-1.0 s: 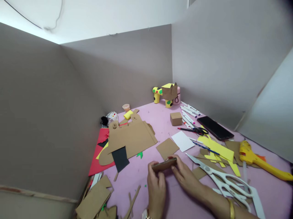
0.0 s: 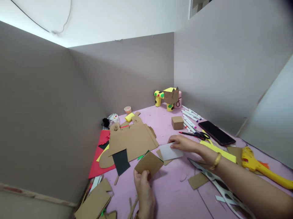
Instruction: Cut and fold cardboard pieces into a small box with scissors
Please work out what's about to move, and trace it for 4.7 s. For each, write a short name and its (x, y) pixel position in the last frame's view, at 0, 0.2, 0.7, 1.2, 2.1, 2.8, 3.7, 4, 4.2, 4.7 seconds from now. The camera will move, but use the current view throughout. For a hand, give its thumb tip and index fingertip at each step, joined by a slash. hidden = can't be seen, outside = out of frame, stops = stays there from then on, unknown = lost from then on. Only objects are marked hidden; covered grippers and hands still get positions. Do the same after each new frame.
brown cardboard square: (149, 165) (149, 164) (152, 165) (154, 167) (162, 162) (176, 189) (177, 195) (177, 184) (174, 176) (169, 172)
white card: (171, 151) (168, 156) (162, 148) (166, 147) stops
left hand: (148, 170)/(143, 163) (147, 169)/(142, 164) (150, 170)/(146, 165) (153, 171)/(148, 162) (154, 166)/(144, 155) (176, 172)/(182, 173) (180, 182)/(185, 182) (176, 172)/(174, 162) (170, 169)/(170, 163) (165, 167)/(163, 162)
right hand: (170, 145)/(168, 142) (164, 149)/(162, 146) (165, 144)/(159, 142) (162, 163)/(158, 158) (168, 160)/(166, 158) (182, 215)/(165, 164) (185, 218)/(165, 173) (181, 205)/(168, 162) (183, 169)/(179, 163) (173, 172)/(171, 174)

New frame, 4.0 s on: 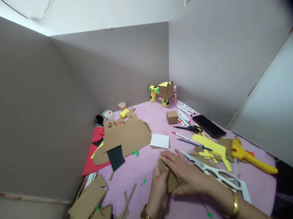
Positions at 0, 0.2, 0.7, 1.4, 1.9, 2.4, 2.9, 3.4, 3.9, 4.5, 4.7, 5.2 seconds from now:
brown cardboard square: (170, 177) (168, 169) (163, 166) (155, 164) (170, 171) (172, 180) (176, 191) (179, 193) (176, 191) (176, 188) (175, 181) (166, 165)
left hand: (169, 165)/(168, 156) (164, 163)/(164, 158) (159, 162)/(158, 157) (152, 159)/(151, 155) (166, 164)/(164, 156) (166, 166)/(170, 157) (161, 174)/(172, 162) (166, 175)/(174, 164) (163, 170)/(173, 162) (175, 197)/(179, 163) (171, 179)/(172, 160) (163, 164)/(160, 154)
right hand: (174, 196)/(162, 157) (176, 162)/(173, 157) (167, 166)/(165, 168) (216, 181)/(208, 169) (177, 184)/(173, 155) (181, 196)/(164, 161) (190, 212)/(164, 166) (195, 217)/(162, 171) (190, 215)/(160, 167) (194, 214)/(161, 168) (189, 201)/(161, 162) (187, 163)/(182, 141)

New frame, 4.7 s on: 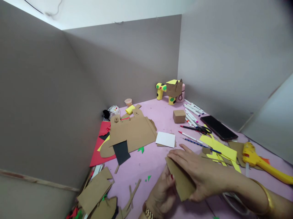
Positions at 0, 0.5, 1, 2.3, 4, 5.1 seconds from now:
brown cardboard square: (181, 179) (171, 163) (167, 160) (155, 158) stops
large white scissors: (233, 198) (233, 198) (216, 176) (185, 174) hidden hidden
left hand: (178, 177)/(179, 158) (168, 161)/(166, 152) (164, 158)/(161, 150) (151, 157)/(147, 148) (150, 156)/(144, 148) (151, 156)/(144, 148)
right hand: (195, 201)/(167, 159) (194, 163)/(189, 140) (225, 187)/(215, 171) (187, 186)/(179, 168) unknown

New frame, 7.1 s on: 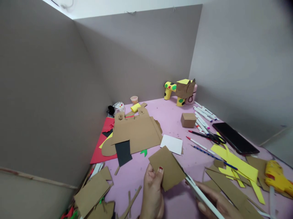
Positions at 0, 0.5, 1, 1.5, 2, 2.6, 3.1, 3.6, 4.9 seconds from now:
brown cardboard square: (167, 168) (165, 167) (167, 168) (168, 168) (171, 170) (180, 176) (166, 165) (174, 170) (173, 169)
large white scissors: (195, 187) (199, 184) (196, 188) (197, 186) (198, 183) (198, 178) (199, 173) (194, 169) (190, 165)
left hand: (163, 166)/(158, 154) (161, 165)/(154, 153) (161, 166)/(152, 153) (163, 167)/(154, 154) (165, 169)/(156, 155) (175, 175)/(171, 160) (161, 164)/(155, 154) (169, 168)/(157, 153) (167, 168)/(165, 157)
right hand: (198, 204)/(183, 182) (203, 197)/(187, 182) (201, 206)/(188, 183) (201, 207)/(186, 180) (198, 198)/(184, 176) (198, 190)/(186, 174) (206, 174)/(193, 180) (187, 180)/(184, 167) (186, 174)/(183, 158)

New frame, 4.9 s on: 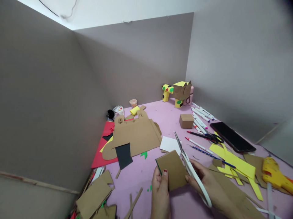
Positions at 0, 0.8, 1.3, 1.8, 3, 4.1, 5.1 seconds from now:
brown cardboard square: (173, 170) (159, 162) (157, 164) (170, 170) (179, 179) (178, 173) (164, 163)
large white scissors: (190, 166) (186, 175) (181, 184) (188, 166) (196, 161) (192, 163) (182, 164)
left hand: (166, 169)/(165, 158) (156, 164)/(153, 155) (153, 167)/(153, 160) (165, 170)/(160, 159) (177, 177)/(176, 165) (175, 185)/(181, 167) (162, 165)/(162, 159)
right hand: (186, 174)/(182, 159) (184, 187)/(177, 166) (181, 202)/(175, 195) (180, 176)/(179, 157) (192, 169)/(185, 156) (182, 171)/(185, 156) (177, 172)/(176, 153)

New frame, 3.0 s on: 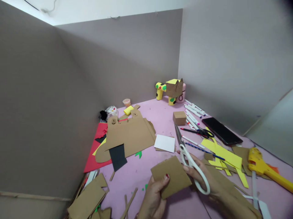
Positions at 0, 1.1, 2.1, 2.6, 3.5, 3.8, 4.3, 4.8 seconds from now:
brown cardboard square: (172, 176) (171, 171) (158, 162) (157, 163) (152, 168) (149, 168) stops
large white scissors: (188, 158) (184, 160) (175, 162) (180, 158) (187, 184) (187, 191) stops
left hand: (170, 175)/(169, 163) (169, 183)/(174, 165) (156, 164)/(156, 158) (154, 163)/(150, 152) (151, 166)/(146, 157) stops
right hand: (184, 166)/(178, 154) (175, 169)/(177, 154) (170, 169)/(169, 151) (172, 164)/(174, 150) (192, 204)/(181, 179) (195, 211)/(181, 183) stops

